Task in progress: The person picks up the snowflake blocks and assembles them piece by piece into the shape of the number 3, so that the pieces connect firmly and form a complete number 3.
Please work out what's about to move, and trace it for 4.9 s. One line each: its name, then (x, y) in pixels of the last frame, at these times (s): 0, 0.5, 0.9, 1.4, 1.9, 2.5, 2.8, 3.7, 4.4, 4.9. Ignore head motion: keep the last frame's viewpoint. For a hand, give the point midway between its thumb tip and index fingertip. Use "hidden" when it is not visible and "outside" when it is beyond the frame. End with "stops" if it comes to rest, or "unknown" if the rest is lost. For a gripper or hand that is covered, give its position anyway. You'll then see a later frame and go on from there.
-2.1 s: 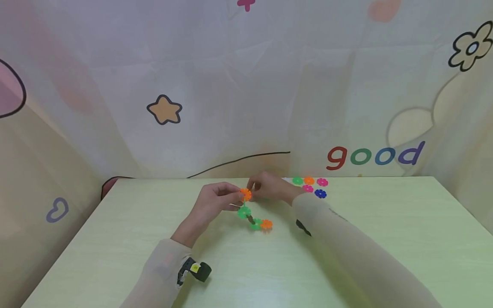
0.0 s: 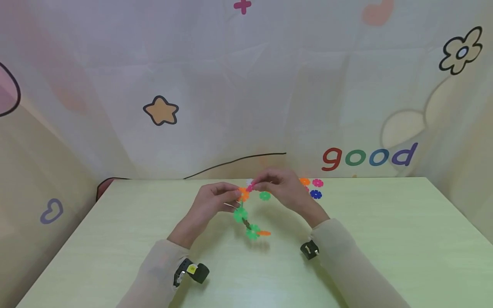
multicolored snowflake block chain: (240, 215) (240, 215) (239, 217) (245, 218) (249, 218) stops
white snowflake block: (250, 186) (250, 186) (250, 186) (250, 186) (250, 186) (250, 186) (250, 186) (250, 187) (256, 176) (254, 183)
right hand: (256, 184) (254, 185) (251, 187) (250, 186) (251, 181) (255, 174) (252, 177) (252, 186) (261, 173) (258, 179)

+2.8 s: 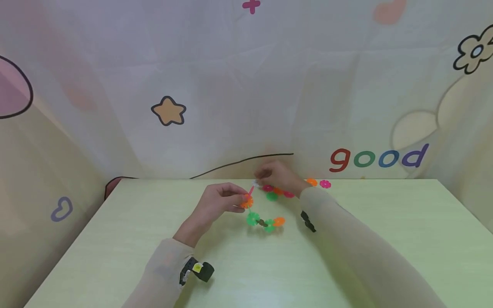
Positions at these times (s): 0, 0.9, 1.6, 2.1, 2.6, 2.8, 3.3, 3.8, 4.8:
multicolored snowflake block chain: (253, 220) (253, 220) (255, 220) (256, 221) (254, 222) (254, 221) (253, 221) (253, 222) (265, 215)
white snowflake block: (258, 185) (257, 187) (264, 177) (262, 183) (261, 185) (261, 185) (260, 185) (257, 188) (255, 189)
right hand: (259, 177) (258, 187) (268, 174) (266, 180) (265, 181) (264, 182) (264, 182) (261, 184) (261, 186)

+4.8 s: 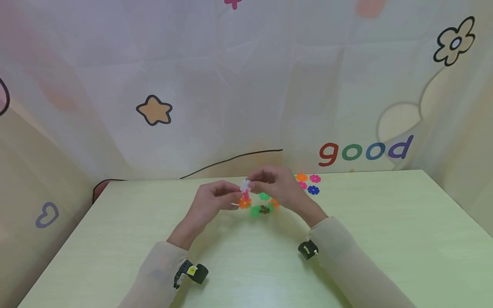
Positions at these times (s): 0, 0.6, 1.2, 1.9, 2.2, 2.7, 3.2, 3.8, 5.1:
multicolored snowflake block chain: (255, 211) (254, 223) (253, 225) (252, 225) (252, 225) (252, 227) (251, 230) (251, 233) (257, 233)
pink snowflake block: (246, 195) (241, 200) (240, 201) (240, 202) (240, 201) (240, 202) (240, 204) (239, 207) (243, 212)
white snowflake block: (245, 187) (242, 191) (243, 193) (243, 192) (244, 192) (242, 192) (243, 193) (242, 196) (241, 204)
green snowflake block: (264, 196) (264, 196) (264, 196) (263, 196) (263, 197) (253, 184) (251, 186) (247, 191) (245, 194)
right hand: (251, 183) (256, 178) (263, 186) (264, 194) (265, 192) (257, 182) (257, 184) (253, 188) (264, 170)

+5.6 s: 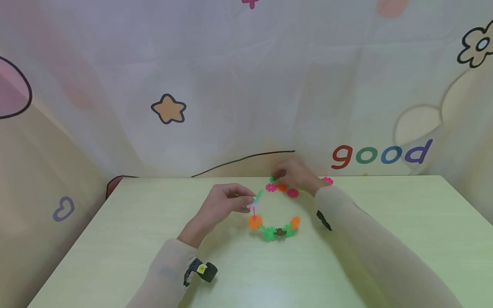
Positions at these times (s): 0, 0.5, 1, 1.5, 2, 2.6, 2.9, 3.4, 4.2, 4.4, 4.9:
multicolored snowflake block chain: (269, 234) (269, 234) (268, 234) (270, 233) (268, 233) (267, 235) (265, 237) (262, 235) (260, 237) (259, 237) (273, 234)
green snowflake block: (273, 180) (274, 179) (272, 172) (267, 180) (265, 183) (264, 186) stops

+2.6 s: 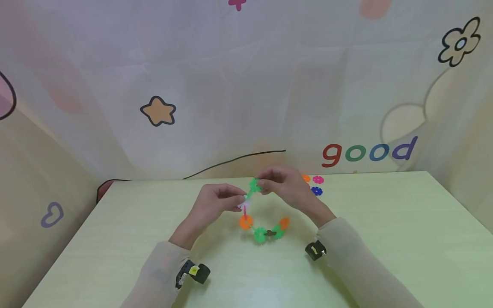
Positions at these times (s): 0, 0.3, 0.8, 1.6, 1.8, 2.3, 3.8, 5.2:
green snowflake block: (250, 194) (249, 194) (247, 194) (247, 193) (247, 194) (250, 199) (244, 205) (243, 204)
green snowflake block: (255, 186) (255, 186) (254, 185) (254, 186) (254, 186) (254, 189) (247, 194) (246, 194)

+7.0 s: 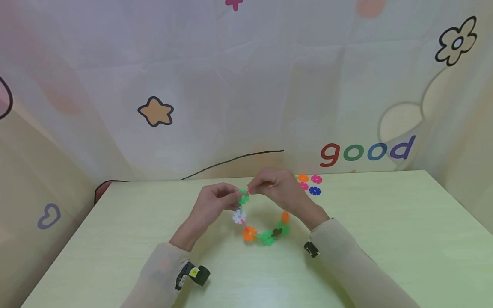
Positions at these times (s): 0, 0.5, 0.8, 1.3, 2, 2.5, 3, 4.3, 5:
multicolored snowflake block chain: (267, 238) (273, 234) (274, 232) (273, 236) (276, 235) (272, 232) (270, 233) (261, 240) (255, 231)
pink snowflake block: (244, 225) (251, 228) (250, 227) (249, 228) (251, 228) (248, 225) (248, 224) (240, 226) (239, 213)
white snowflake block: (240, 217) (244, 221) (243, 222) (242, 221) (246, 222) (243, 218) (242, 217) (236, 218) (236, 203)
green snowflake block: (241, 208) (243, 213) (242, 213) (242, 213) (245, 213) (243, 210) (242, 209) (238, 208) (240, 196)
orange snowflake block: (272, 187) (272, 187) (272, 187) (272, 187) (271, 184) (263, 171) (258, 179) (255, 185) (263, 180)
right hand: (252, 190) (250, 191) (259, 176) (269, 177) (269, 185) (267, 170) (263, 176) (260, 183) (266, 178)

